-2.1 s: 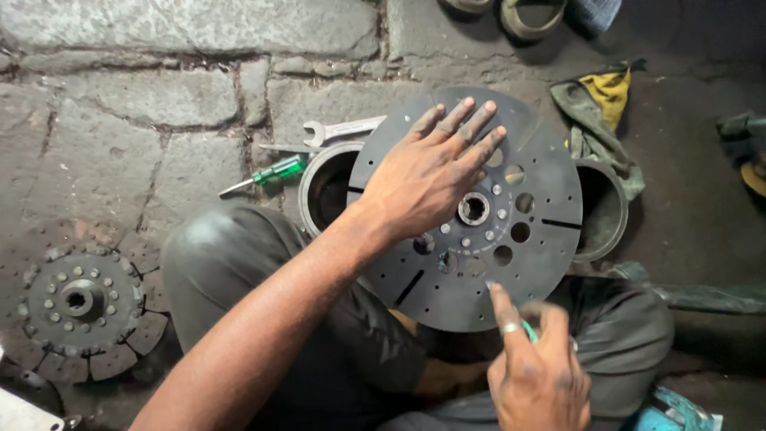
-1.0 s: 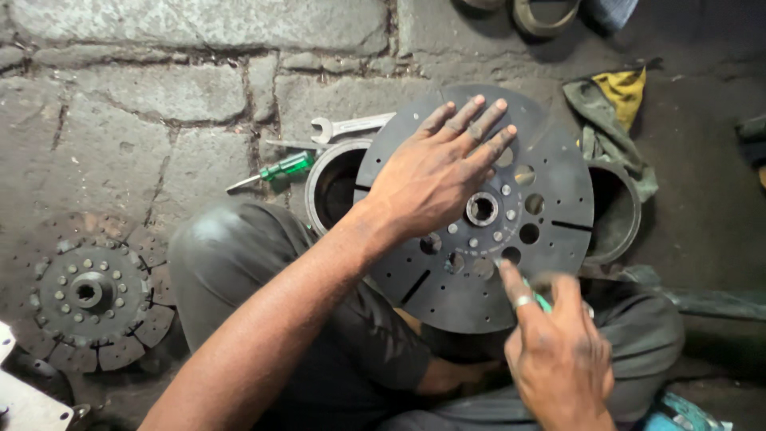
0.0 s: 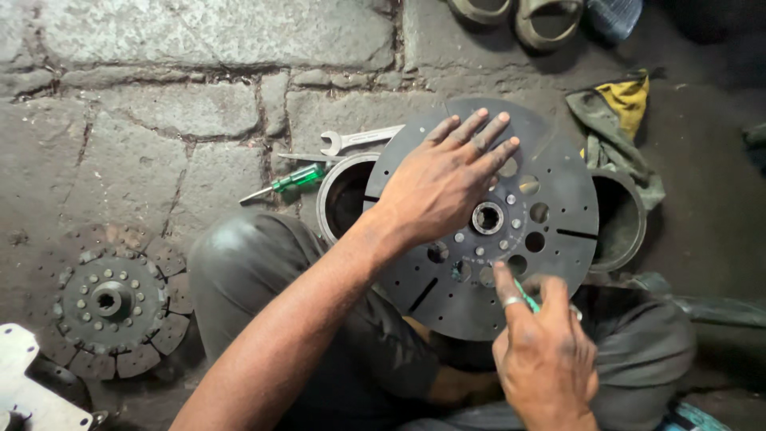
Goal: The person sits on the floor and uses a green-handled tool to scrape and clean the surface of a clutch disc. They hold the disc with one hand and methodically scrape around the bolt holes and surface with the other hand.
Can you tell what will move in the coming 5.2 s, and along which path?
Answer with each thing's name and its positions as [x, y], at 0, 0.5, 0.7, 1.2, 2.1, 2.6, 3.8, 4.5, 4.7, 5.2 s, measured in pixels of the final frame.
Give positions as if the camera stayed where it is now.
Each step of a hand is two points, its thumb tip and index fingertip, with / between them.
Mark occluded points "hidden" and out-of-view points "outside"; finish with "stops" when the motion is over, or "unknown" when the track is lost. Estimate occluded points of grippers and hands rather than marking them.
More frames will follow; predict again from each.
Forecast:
green utility knife: [529, 300] [531, 316] [531, 308] [555, 299] [567, 278] [572, 267] [612, 308] hidden hidden hidden
left hand: [489, 184]/[509, 137] [480, 115]/[464, 103] [475, 114]/[451, 114] [475, 117]/[448, 115] [473, 117]/[446, 118] [474, 115]/[448, 117] [471, 116]/[438, 117] stops
right hand: [513, 315]/[493, 258] [512, 332]/[493, 265] [519, 338]/[499, 271] [535, 325]/[522, 263] [547, 301]/[531, 246] [556, 283]/[532, 228] [593, 334]/[572, 274] [580, 361]/[567, 299] [585, 358]/[571, 298] [580, 352]/[565, 299]

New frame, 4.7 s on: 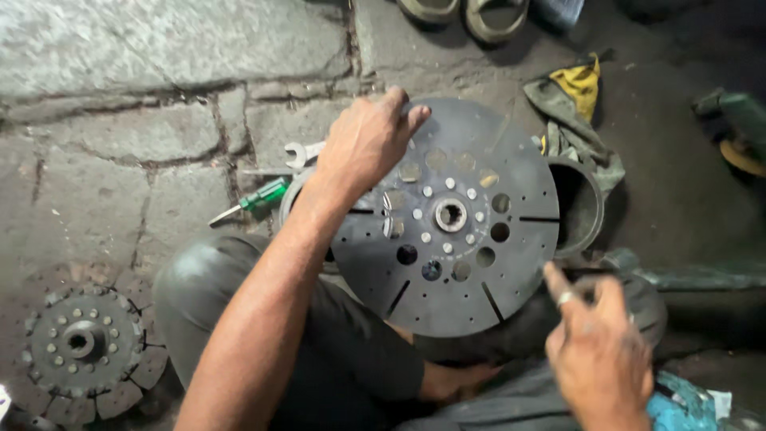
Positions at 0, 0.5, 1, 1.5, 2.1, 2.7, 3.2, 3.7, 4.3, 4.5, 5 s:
green utility knife: hidden hidden hidden hidden hidden [566, 285] [557, 293] [552, 290] [554, 295] [550, 299] [566, 325]
right hand: [564, 331]/[545, 275] [558, 325]/[538, 276] [556, 341]/[536, 284] [556, 333]/[531, 277] [554, 326]/[532, 271] [556, 317]/[530, 267] [555, 312]/[528, 268] [553, 298]/[548, 271] [553, 299]/[547, 274] [549, 297]/[547, 274] [545, 301]/[541, 280]

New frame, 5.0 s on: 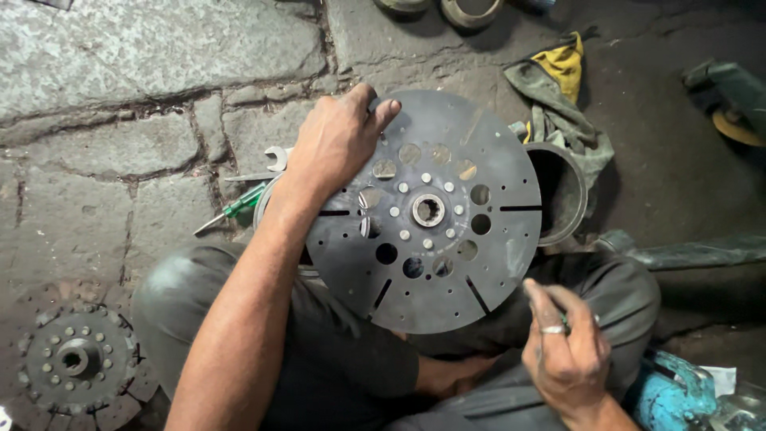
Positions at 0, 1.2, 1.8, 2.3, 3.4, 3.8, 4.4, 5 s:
green utility knife: [560, 320] [546, 320] [516, 327] hidden [544, 323] [540, 312] [534, 317] [528, 322]
right hand: [539, 295]/[532, 273] [536, 316]/[530, 293] [522, 321]/[510, 300] [533, 322]/[529, 301] [531, 321]/[529, 300] [534, 308]/[531, 290] [529, 312]/[518, 290] [531, 343]/[501, 306]

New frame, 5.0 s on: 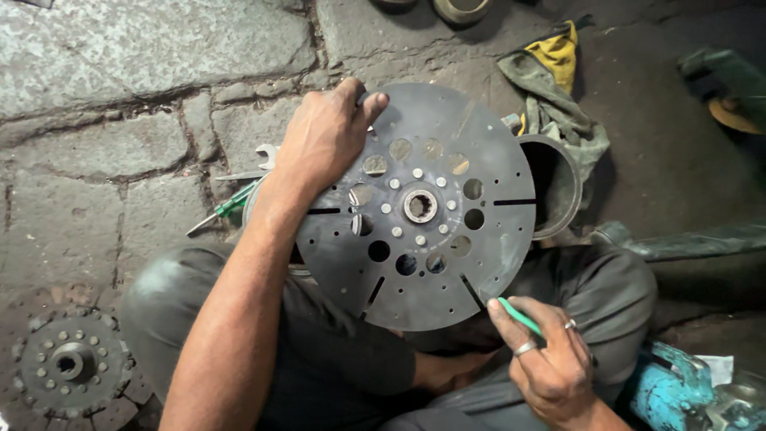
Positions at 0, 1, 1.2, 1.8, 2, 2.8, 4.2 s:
green utility knife: [522, 318] [533, 307] [541, 299] [553, 295] [548, 309] [565, 293] [556, 259]
right hand: [525, 339]/[495, 302] [529, 330]/[499, 291] [534, 320]/[505, 282] [545, 318]/[514, 283] [544, 314]/[510, 282] [555, 311]/[524, 279] [563, 286]/[534, 258]

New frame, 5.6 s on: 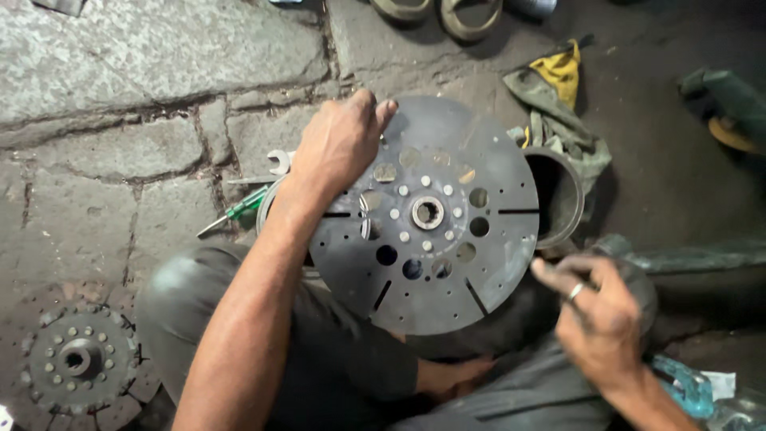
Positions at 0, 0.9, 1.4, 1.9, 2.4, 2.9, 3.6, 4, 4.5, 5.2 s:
large grey perforated clutch disc: [424, 214] [432, 223] [455, 196] [455, 196] [485, 175] [515, 151] [458, 197] [458, 197] [452, 207] [449, 205]
green utility knife: [567, 280] [571, 285] [504, 343] [581, 321] [611, 299] [618, 293] [628, 284] [604, 301] [476, 268] [462, 273]
left hand: [392, 103]/[363, 120] [407, 125]/[379, 119] [491, 350]/[493, 319] [387, 211]/[388, 206] [398, 89]/[387, 72] [377, 94]/[367, 78] [315, 220]/[341, 195] [361, 177]/[386, 138] [431, 135]/[436, 92] [407, 139]/[434, 94]
right hand: [574, 294]/[543, 258] [568, 288]/[565, 269] [506, 345]/[505, 327] [583, 290]/[577, 272] [580, 264]/[582, 265] [709, 203]/[690, 187] [606, 281]/[567, 245] [589, 307]/[578, 257] [477, 275]/[477, 238] [468, 281]/[471, 250]

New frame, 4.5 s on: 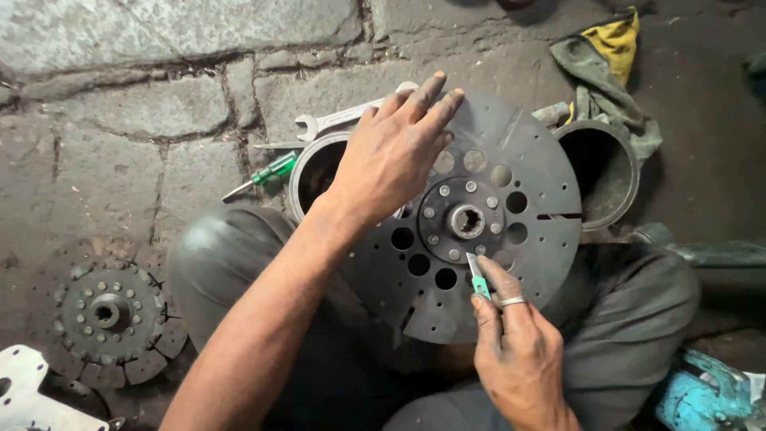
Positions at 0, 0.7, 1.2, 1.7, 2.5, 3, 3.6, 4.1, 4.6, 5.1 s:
large grey perforated clutch disc: [462, 218] [458, 215] [457, 217] [457, 217] [460, 221] [459, 212] [455, 205] stops
green utility knife: [481, 289] [466, 290] [466, 290] [471, 288] [485, 326] [490, 349] [502, 333] [506, 339] hidden hidden
left hand: [446, 138]/[456, 91] [420, 140]/[454, 91] [421, 138]/[453, 93] [414, 143]/[453, 94] [436, 128]/[454, 88] [441, 116]/[446, 79] [428, 107]/[430, 74] stops
right hand: [481, 295]/[485, 256] [471, 299]/[477, 267] [463, 306]/[470, 264] [469, 311]/[467, 263] [496, 342]/[490, 307] [491, 358]/[495, 331] [494, 351]/[499, 324] [498, 345]/[502, 317] [507, 344]/[505, 322] [507, 343]/[504, 314]

